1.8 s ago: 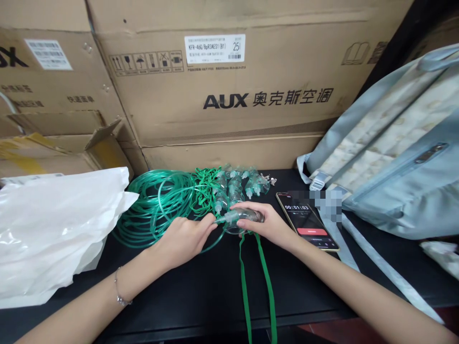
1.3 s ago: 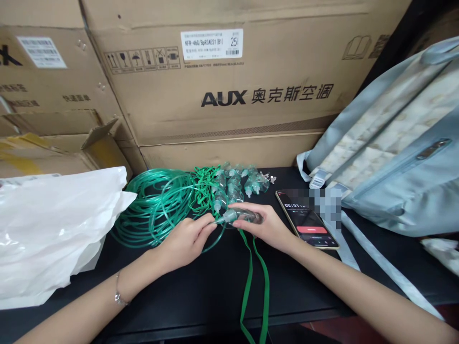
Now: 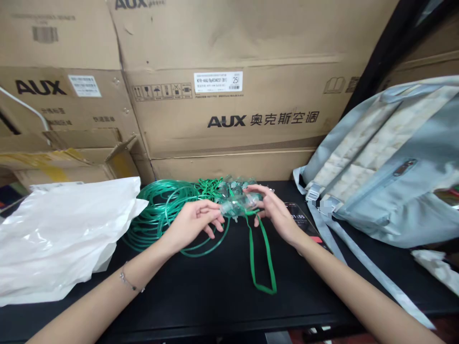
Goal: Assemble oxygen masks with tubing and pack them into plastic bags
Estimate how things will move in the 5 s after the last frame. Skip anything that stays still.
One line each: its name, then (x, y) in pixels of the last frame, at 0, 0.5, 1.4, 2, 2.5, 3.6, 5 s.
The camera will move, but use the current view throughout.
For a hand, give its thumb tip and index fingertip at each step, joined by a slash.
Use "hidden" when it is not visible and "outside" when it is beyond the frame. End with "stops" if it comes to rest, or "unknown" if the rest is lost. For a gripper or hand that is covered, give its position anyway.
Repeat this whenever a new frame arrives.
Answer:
clear oxygen mask with green strap: (240, 204) (190, 88) (178, 154) (169, 163) (104, 115) (206, 164) (171, 172)
green oxygen tube: (204, 252) (191, 244) (240, 260) (201, 277) (198, 251) (344, 189) (218, 268)
left hand: (223, 211)/(223, 212) (177, 124)/(178, 127) (184, 169)/(175, 182) (177, 174)/(171, 187) (127, 147)/(131, 165) (217, 193)/(215, 189) (187, 183)/(186, 185)
right hand: (259, 196)/(247, 187) (222, 218)/(213, 218) (268, 210)/(244, 210) (192, 237)/(192, 235) (193, 203)/(186, 204) (375, 47)/(340, 114) (214, 214)/(203, 224)

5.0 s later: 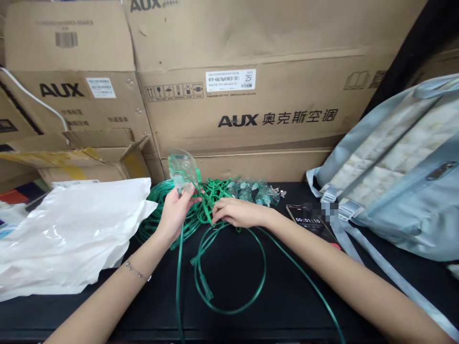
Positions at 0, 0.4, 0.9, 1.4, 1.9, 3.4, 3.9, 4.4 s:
clear oxygen mask with green strap: (183, 172) (166, 168) (175, 166) (179, 164) (226, 180) (227, 169) (234, 176) (177, 160)
green oxygen tube: (229, 272) (229, 271) (232, 280) (229, 284) (271, 292) (246, 278) (262, 291) (269, 242)
left hand: (199, 184)/(198, 186) (189, 180)/(189, 185) (198, 184)/(197, 190) (203, 184)/(200, 191) (237, 191)/(236, 199) (233, 185)/(232, 190) (249, 188)/(257, 191) (210, 160)/(215, 162)
right hand: (224, 216)/(213, 225) (224, 218)/(220, 221) (203, 205)/(202, 203) (212, 297)/(205, 303) (236, 191)/(235, 190) (259, 187)/(246, 183) (223, 261)/(214, 261) (266, 268)/(260, 263)

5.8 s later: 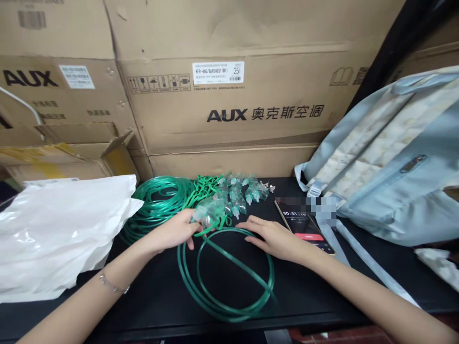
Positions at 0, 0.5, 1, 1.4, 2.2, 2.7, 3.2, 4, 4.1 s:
clear oxygen mask with green strap: (209, 211) (220, 216) (229, 226) (228, 224) stops
green oxygen tube: (227, 274) (229, 276) (229, 289) (228, 280) (231, 275) stops
left hand: (206, 224)/(211, 228) (216, 223)/(215, 230) (219, 236)/(219, 220) (215, 231)/(219, 224) (205, 203)/(203, 209) (204, 207)/(207, 211) (199, 211)/(209, 208) (204, 207)/(206, 207) (203, 207)/(205, 208)
right hand: (246, 236)/(235, 228) (263, 279)/(235, 257) (247, 257)/(234, 252) (248, 245)/(240, 229) (250, 255)/(242, 226) (250, 252)/(243, 219) (242, 241)/(228, 232) (240, 236)/(221, 225) (240, 235)/(222, 223)

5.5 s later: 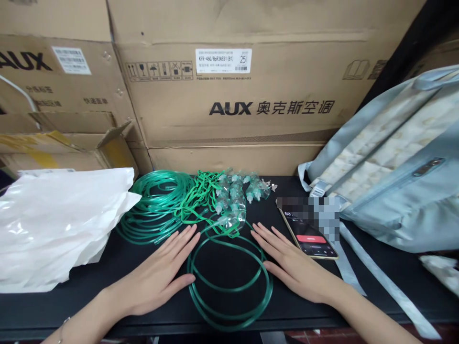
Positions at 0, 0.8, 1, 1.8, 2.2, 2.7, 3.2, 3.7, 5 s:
green oxygen tube: (230, 281) (230, 281) (230, 281) (230, 281) (230, 281) (230, 281) (230, 281) (227, 283) (208, 290)
white plastic bag: (61, 225) (61, 225) (61, 225) (203, 170) (241, 194) (260, 184) (255, 189) stops
left hand: (189, 273)/(202, 236) (185, 264)/(194, 238) (143, 239)/(146, 209) (183, 198)/(200, 196) (224, 203)/(232, 198) (201, 229)/(190, 224) (214, 237)/(202, 224) (201, 242)/(210, 219) (209, 234)/(211, 237)
right hand: (265, 263)/(251, 233) (264, 262)/(251, 235) (266, 257)/(253, 233) (286, 209)/(291, 160) (262, 203)/(253, 200) (283, 191)/(278, 186) (275, 195)/(272, 196) (273, 197)/(268, 192) (273, 196)/(267, 195)

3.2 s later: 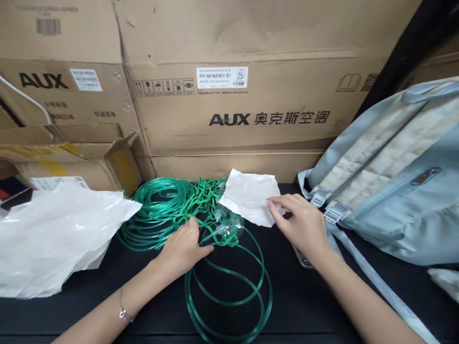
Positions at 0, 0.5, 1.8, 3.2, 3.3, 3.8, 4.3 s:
clear oxygen mask with green strap: (228, 227) (223, 231) (218, 227) (224, 210) (213, 202) (187, 182) (196, 194)
green oxygen tube: (228, 289) (221, 291) (200, 298) (212, 284) (209, 279) (206, 234) (210, 253)
left hand: (211, 245)/(200, 231) (198, 249)/(207, 226) (205, 241)/(208, 245) (212, 212)/(209, 220) (203, 206)/(200, 213) (185, 193)/(179, 197) (190, 206)/(187, 203)
right hand: (271, 203)/(268, 203) (269, 204)/(264, 200) (269, 204)/(263, 203) (265, 208)/(259, 203) (264, 208)/(258, 204) (261, 208)/(258, 207) (258, 203)/(256, 203)

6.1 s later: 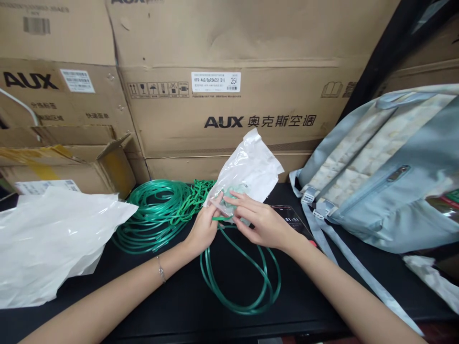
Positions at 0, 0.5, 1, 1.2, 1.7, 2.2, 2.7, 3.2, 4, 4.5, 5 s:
clear oxygen mask with green strap: (232, 200) (231, 201) (237, 200) (241, 199) (243, 200) (243, 200) (245, 195) (243, 198) (244, 198) (249, 204) (247, 204)
green oxygen tube: (240, 269) (239, 266) (244, 261) (248, 257) (247, 258) (243, 255) (241, 253) (245, 249) (231, 264) (213, 265) (204, 271)
white plastic bag: (247, 174) (246, 182) (255, 188) (254, 187) (254, 186) (256, 187) (260, 185) (262, 181) (246, 188) (247, 193) (247, 192)
left hand: (222, 214)/(226, 192) (224, 209)/(222, 196) (227, 205)/(227, 196) (234, 208)/(236, 197) (234, 209)/(237, 201) (235, 206)/(230, 199) (235, 200)/(231, 206) (237, 198)/(232, 204) (233, 206)/(231, 182) (231, 209)/(236, 196) (220, 214)/(232, 206)
right hand: (236, 220)/(230, 222) (247, 257)/(255, 222) (251, 230)/(257, 230) (255, 224)/(263, 226) (260, 221)/(267, 230) (251, 218)/(260, 232) (247, 221)/(251, 230) (250, 204)/(245, 189) (232, 211)/(222, 197) (230, 215)/(222, 203) (228, 217)/(221, 206)

